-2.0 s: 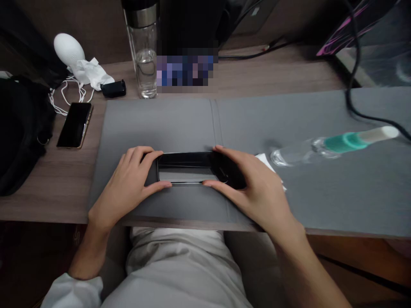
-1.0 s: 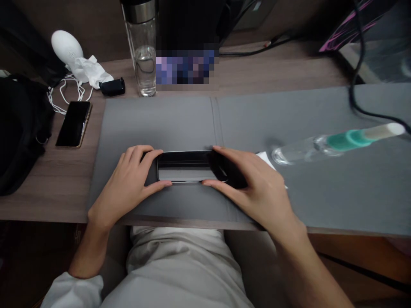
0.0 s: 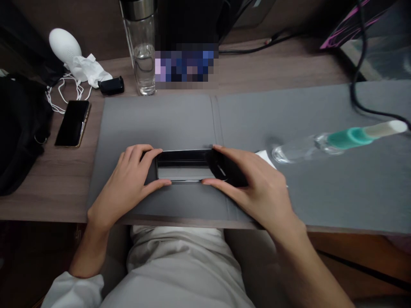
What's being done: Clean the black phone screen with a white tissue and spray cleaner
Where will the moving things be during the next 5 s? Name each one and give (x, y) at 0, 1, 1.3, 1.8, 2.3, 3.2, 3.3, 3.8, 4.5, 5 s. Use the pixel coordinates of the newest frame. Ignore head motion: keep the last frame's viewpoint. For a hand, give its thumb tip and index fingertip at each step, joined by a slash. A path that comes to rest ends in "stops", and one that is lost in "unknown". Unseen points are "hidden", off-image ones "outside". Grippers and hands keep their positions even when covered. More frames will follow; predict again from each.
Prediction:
left hand: (169, 182)/(163, 152) (169, 181)/(162, 152) (169, 180)/(161, 152) (170, 181)/(162, 152) (169, 180)/(163, 152) (171, 185)/(162, 151) (171, 185)/(162, 151) (169, 183)/(164, 152) (162, 183)/(161, 161) (163, 182)/(161, 164)

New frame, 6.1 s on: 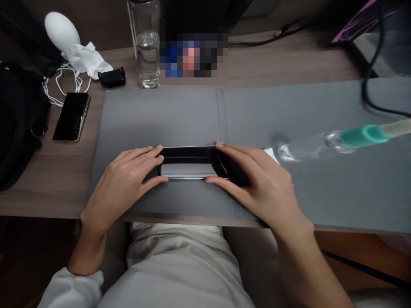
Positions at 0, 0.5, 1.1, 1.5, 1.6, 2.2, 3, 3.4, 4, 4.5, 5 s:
left hand: (164, 177)/(163, 160) (163, 178)/(163, 161) (163, 178)/(161, 150) (171, 182)/(168, 144) (172, 181)/(170, 145) (171, 178)/(167, 148) stops
right hand: (208, 178)/(217, 144) (208, 178)/(216, 145) (208, 177)/(216, 146) (208, 177)/(217, 145) (208, 177)/(217, 144) (223, 176)/(231, 139) (221, 177)/(230, 139) (222, 178)/(229, 141) (223, 176)/(228, 144) (223, 176)/(226, 147) (223, 177)/(220, 149)

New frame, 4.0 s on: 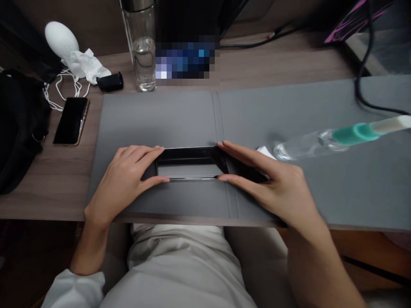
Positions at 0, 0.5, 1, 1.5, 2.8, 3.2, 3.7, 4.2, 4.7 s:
folded white tissue: (265, 153) (265, 153) (265, 153) (265, 153) (265, 153) (265, 153) (265, 153) (265, 153) (272, 162)
right hand: (220, 176)/(224, 144) (220, 176)/(221, 148) (220, 177)/(216, 150) (199, 181)/(186, 165) (191, 180)/(183, 163) (211, 179)/(204, 162) (224, 177)/(217, 162) (261, 189)/(266, 153) (271, 176)/(263, 159)

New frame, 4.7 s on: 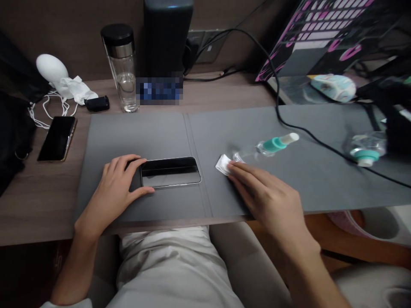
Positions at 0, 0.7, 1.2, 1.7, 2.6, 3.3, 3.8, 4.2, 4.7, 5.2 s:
folded white tissue: (230, 169) (183, 177) (178, 170) (175, 167) (167, 169) (160, 167) (152, 170) (148, 179) (142, 169) (137, 182)
right hand: (234, 180)/(226, 167) (194, 187)/(184, 173) (178, 193)/(179, 161) (180, 188)/(179, 157) (181, 190)/(174, 161) (174, 188)/(164, 160) (167, 190)/(156, 163) (164, 204)/(154, 174) (151, 186)/(146, 162) (146, 215)/(143, 179)

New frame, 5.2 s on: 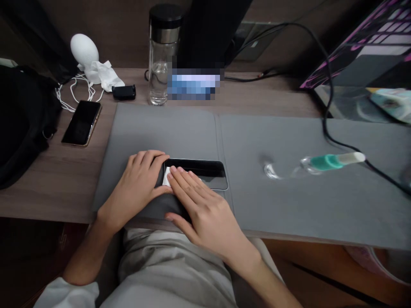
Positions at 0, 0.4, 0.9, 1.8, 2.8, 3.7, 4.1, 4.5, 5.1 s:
folded white tissue: (168, 177) (163, 166) (162, 166) (162, 179) (202, 169) (172, 162) (164, 169) (163, 178) (179, 178)
left hand: (173, 188)/(169, 159) (172, 186)/(167, 158) (174, 185)/(171, 147) (170, 185)/(168, 158) (176, 188)/(168, 157) (177, 188)/(169, 146) (172, 184)/(171, 149) (171, 186)/(172, 154) (177, 189)/(173, 157)
right hand: (165, 212)/(166, 174) (162, 190)/(161, 161) (158, 193)/(160, 161) (166, 209)/(159, 179) (203, 193)/(204, 163) (165, 194)/(169, 157) (161, 201)/(161, 165) (162, 211)/(161, 174) (183, 206)/(180, 175)

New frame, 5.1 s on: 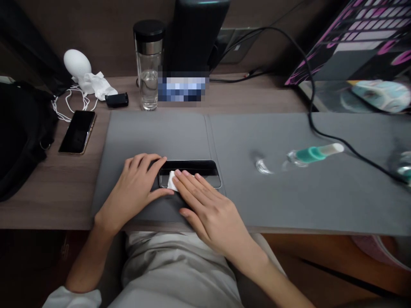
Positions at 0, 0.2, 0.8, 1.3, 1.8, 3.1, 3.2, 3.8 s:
folded white tissue: (173, 181) (184, 179) (198, 164) (199, 168) (192, 168) (174, 181) (173, 181) (158, 174)
left hand: (173, 191)/(167, 160) (174, 191)/(167, 161) (172, 189)/(166, 161) (173, 189)/(165, 161) (172, 190)/(165, 161) (175, 191)/(165, 160) (174, 191)/(165, 160) (166, 186)/(164, 150)
right hand: (179, 208)/(173, 177) (192, 203)/(186, 174) (202, 183)/(199, 156) (197, 192)/(200, 161) (189, 192)/(193, 162) (176, 210)/(174, 176) (174, 209)/(172, 176) (158, 205)/(158, 173)

